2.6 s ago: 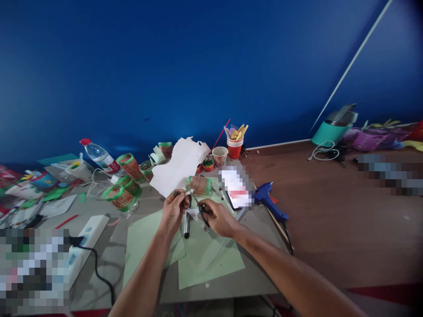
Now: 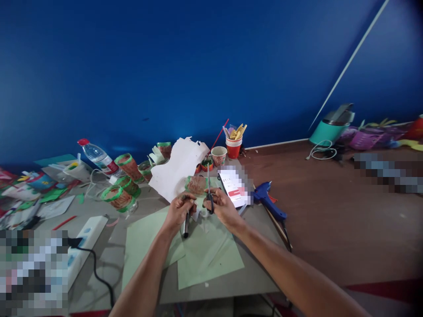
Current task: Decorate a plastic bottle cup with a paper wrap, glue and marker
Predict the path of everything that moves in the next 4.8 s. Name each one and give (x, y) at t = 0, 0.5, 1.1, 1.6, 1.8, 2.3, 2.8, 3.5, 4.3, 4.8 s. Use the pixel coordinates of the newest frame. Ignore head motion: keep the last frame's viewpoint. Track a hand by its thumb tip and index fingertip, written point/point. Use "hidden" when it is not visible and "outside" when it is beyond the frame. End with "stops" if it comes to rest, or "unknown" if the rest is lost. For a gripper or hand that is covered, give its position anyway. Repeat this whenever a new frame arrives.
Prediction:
black-handled scissors: (210, 198) (207, 200) (215, 195) (211, 200) (205, 208) (200, 212) stops
small pale paper strip: (195, 199) (201, 199) (208, 203) (199, 196) (194, 194) (192, 193) (193, 192) (192, 192) (190, 196) (189, 197)
left hand: (195, 200)/(194, 200) (204, 206)/(202, 203) (208, 205)/(206, 207) (198, 198)/(196, 202) (194, 197)/(192, 201) (193, 196)/(192, 201) (194, 197)/(192, 202) (192, 196)/(190, 202) stops
right hand: (202, 203)/(206, 191) (201, 208)/(204, 196) (210, 197)/(213, 188) (202, 205)/(207, 194) (200, 214)/(201, 202) (198, 221)/(196, 210) (198, 220)/(196, 210) (198, 217)/(196, 210) (197, 217)/(197, 211) (197, 218)/(197, 213)

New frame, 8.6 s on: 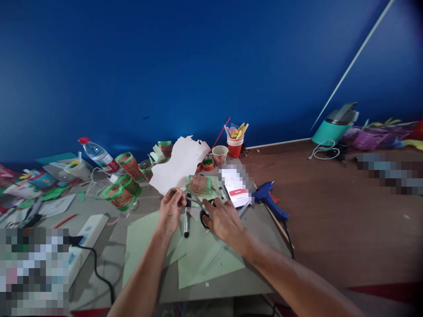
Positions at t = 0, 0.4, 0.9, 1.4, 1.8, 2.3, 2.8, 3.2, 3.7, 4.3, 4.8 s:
black-handled scissors: (202, 209) (200, 210) (202, 218) stops
small pale paper strip: (181, 189) (181, 190) (199, 196) (203, 199) (209, 199) (209, 200) hidden hidden hidden hidden (205, 203)
plastic bottle cup with brown wrap and green trim: (200, 184) (200, 184) (200, 184) (200, 184) (200, 184) (198, 182) (196, 186) (193, 189) (192, 190) (193, 188) (190, 186)
left hand: (183, 192)/(180, 193) (184, 191)/(181, 194) (197, 198)/(195, 201) (199, 200)/(199, 202) (191, 194)/(186, 182) (183, 190)/(181, 182) (177, 195)/(180, 177) (185, 197)/(182, 180) (179, 192)/(189, 187) (175, 190)/(192, 186) (192, 197)/(189, 182)
right hand: (205, 216)/(203, 202) (204, 212)/(204, 206) (204, 206)/(202, 197) (209, 203)/(207, 207) (210, 201)/(208, 203) (211, 203)/(210, 205) (203, 225)/(198, 229) (200, 233)/(195, 237) (204, 219)/(202, 222) (205, 217)/(202, 220) (209, 205)/(208, 210)

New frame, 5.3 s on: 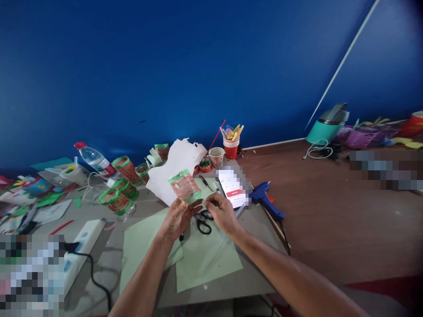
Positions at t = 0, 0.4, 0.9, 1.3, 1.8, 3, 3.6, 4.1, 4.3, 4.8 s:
plastic bottle cup with brown wrap and green trim: (185, 188) (197, 197) (194, 193) (189, 188) (191, 191) (192, 192) (190, 192) stops
blue hot glue gun: (264, 196) (264, 196) (264, 196) (264, 196) (264, 196) (267, 187) (246, 187) (220, 191) (223, 195) (222, 201)
left hand: (187, 203)/(192, 192) (189, 215)/(203, 200) (190, 209)/(200, 197) (191, 202)/(196, 192) (192, 203)/(197, 192) (192, 205)/(198, 193) (189, 203)/(197, 193) (188, 202)/(194, 189) stops
right hand: (207, 203)/(206, 205) (210, 201)/(209, 203) (209, 200)/(208, 199) (209, 201)/(207, 192) (215, 194)/(212, 186) (269, 195)/(267, 192) (250, 209)/(232, 193) (214, 202)/(215, 198) (218, 204)/(215, 204) (214, 209)/(215, 213)

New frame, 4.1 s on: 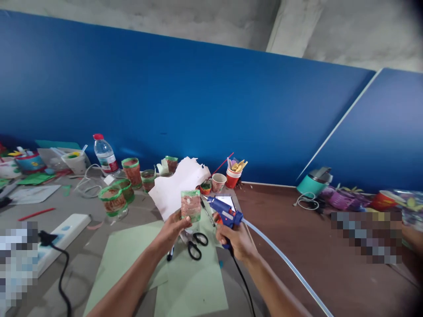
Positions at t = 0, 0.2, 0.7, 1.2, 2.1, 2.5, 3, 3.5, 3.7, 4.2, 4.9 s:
blue hot glue gun: (225, 214) (228, 219) (224, 225) (223, 226) (223, 226) (222, 226) (223, 226) (222, 227) (224, 225) (222, 227) (233, 221)
right hand: (217, 223)/(217, 220) (221, 226)/(216, 226) (214, 230)/(212, 236) (212, 231)/(216, 239) (213, 229)/(218, 243) (213, 229)/(215, 244) (213, 230)/(216, 245) (213, 230)/(216, 245) (214, 229)/(217, 244) (212, 231)/(216, 245) (224, 222)/(218, 221)

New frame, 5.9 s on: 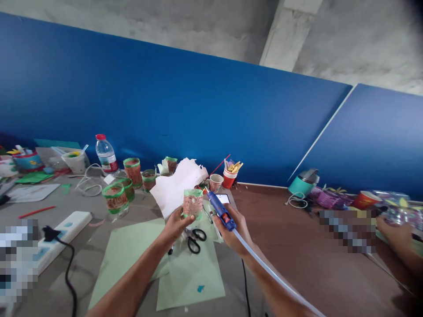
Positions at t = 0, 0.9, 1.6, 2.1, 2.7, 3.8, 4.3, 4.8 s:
plastic bottle cup with brown wrap and green trim: (193, 204) (192, 203) (192, 203) (197, 210) (204, 219) (203, 213) stops
blue hot glue gun: (221, 211) (251, 220) (257, 237) (264, 239) stops
left hand: (196, 215)/(196, 206) (194, 212)/(194, 208) (189, 214)/(197, 210) (190, 222)/(202, 214) (198, 228)/(210, 223) (205, 227)/(202, 215) stops
right hand: (217, 217)/(218, 217) (255, 230)/(253, 222) (257, 227)/(254, 221) (207, 216)/(203, 214) (211, 221)/(208, 224) (217, 214)/(214, 218) (220, 212)/(219, 215) (218, 216)/(223, 219)

